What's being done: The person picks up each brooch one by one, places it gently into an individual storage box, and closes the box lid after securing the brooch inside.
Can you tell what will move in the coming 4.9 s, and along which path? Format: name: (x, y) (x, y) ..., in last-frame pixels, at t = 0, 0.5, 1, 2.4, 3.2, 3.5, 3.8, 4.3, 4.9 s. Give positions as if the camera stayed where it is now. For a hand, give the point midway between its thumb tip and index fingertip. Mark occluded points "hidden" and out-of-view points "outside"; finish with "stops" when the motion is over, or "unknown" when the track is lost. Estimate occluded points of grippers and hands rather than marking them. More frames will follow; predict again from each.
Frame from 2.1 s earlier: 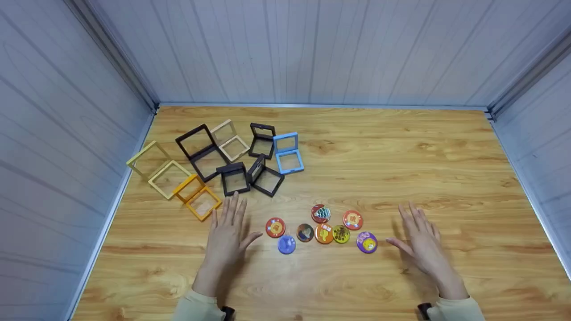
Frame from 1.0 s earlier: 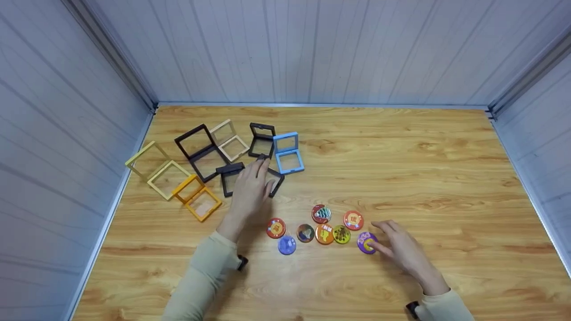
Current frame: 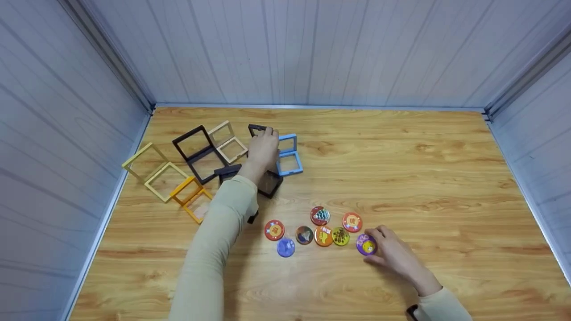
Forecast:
light blue hinged display box: (288, 156) (288, 156) (289, 156) (298, 161) (306, 170) (308, 175) (313, 179) (317, 181) (320, 184)
purple and yellow round brooch: (366, 244) (366, 245) (366, 246) (365, 241) (362, 228) (358, 224) (355, 220) (348, 212) (339, 199)
left hand: (276, 140) (275, 141) (275, 143) (278, 146) (289, 157) (291, 162) (295, 166) (299, 170) (304, 172)
right hand: (362, 244) (361, 245) (362, 245) (361, 240) (358, 227) (355, 223) (351, 218) (343, 209) (336, 197)

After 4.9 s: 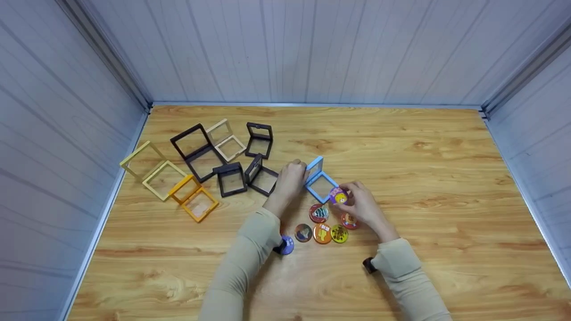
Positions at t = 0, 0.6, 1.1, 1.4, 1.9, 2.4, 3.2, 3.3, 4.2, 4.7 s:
purple and yellow round brooch: (338, 196) (330, 187) (326, 184) stops
left hand: (303, 170) (305, 170) (304, 170) (305, 170) (305, 171) (305, 171) (305, 170) (305, 171) (307, 173) (316, 179)
right hand: (335, 194) (326, 184) (321, 181) (319, 182) (319, 184) (319, 183) (327, 183) (329, 184) (335, 188) (334, 188)

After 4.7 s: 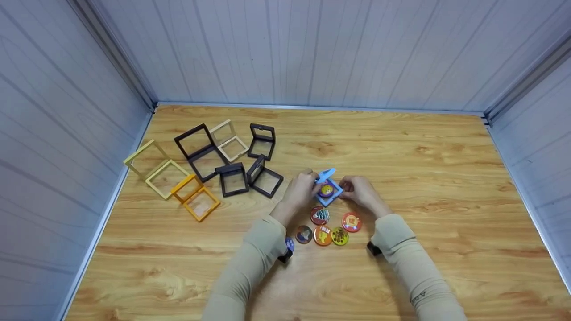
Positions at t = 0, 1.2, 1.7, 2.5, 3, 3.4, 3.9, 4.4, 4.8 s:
light blue hinged display box: (327, 187) (327, 187) (327, 187) (326, 188) (325, 188) (330, 188) (340, 188) (352, 187) (363, 186)
purple and yellow round brooch: (326, 190) (326, 190) (326, 190) (326, 190) (325, 188) (330, 188) (339, 188) (351, 187) (362, 186)
left hand: (318, 181) (327, 199) (326, 200) (322, 192) (295, 182) (270, 176) (253, 169) (249, 171) (255, 172)
right hand: (335, 190) (336, 190) (336, 190) (334, 187) (330, 195) (332, 195) (341, 195) (353, 195) (363, 194)

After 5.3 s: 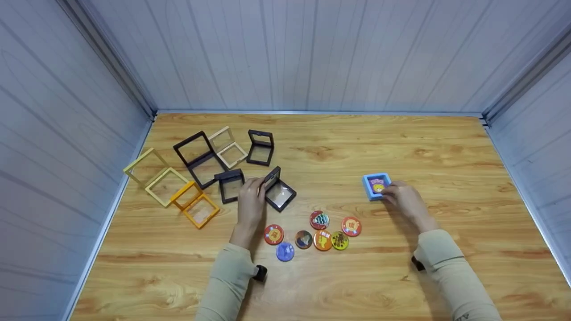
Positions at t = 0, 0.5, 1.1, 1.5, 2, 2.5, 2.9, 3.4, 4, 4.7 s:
light blue hinged display box: (377, 186) (395, 181) (411, 178) (419, 175) stops
purple and yellow round brooch: (377, 186) (395, 181) (411, 177) (419, 174) stops
small black hinged display box: (278, 190) (288, 193) (292, 197) stops
left hand: (262, 180) (273, 183) (277, 185) stops
right hand: (379, 193) (396, 189) (412, 184) (420, 182) (421, 180) (407, 182) (382, 201) (359, 220) (351, 224) (348, 225)

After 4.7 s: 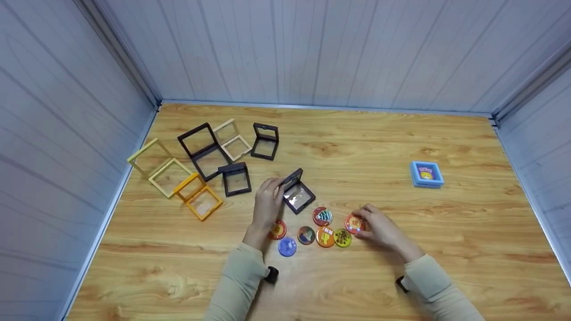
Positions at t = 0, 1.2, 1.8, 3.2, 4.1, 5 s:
red and orange round brooch: (355, 223) (338, 209) (323, 203) (300, 195) stops
right hand: (351, 222) (334, 208) (319, 202) (297, 195) (292, 194) (307, 195)

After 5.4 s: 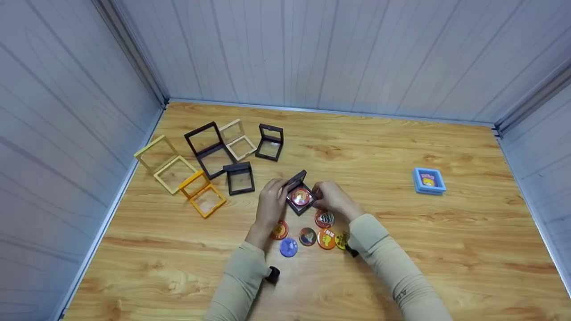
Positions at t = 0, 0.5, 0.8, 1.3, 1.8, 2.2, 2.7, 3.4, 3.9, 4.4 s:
small black hinged display box: (300, 193) (301, 195) (303, 196) (302, 195) (300, 195) (301, 195) (301, 196) (301, 197) (312, 195) (328, 193)
red and orange round brooch: (301, 196) (301, 196) (301, 196) (301, 196) (301, 196) (301, 196) (301, 196) (301, 197) (312, 195) (328, 193)
left hand: (286, 182) (290, 188) (293, 193) (299, 202) (299, 208) (300, 208) (298, 205) (268, 184) (236, 163) (229, 165)
right hand: (310, 198) (311, 200) (311, 199) (311, 199) (311, 199) (311, 199) (309, 197) (307, 200) (318, 200) (332, 199)

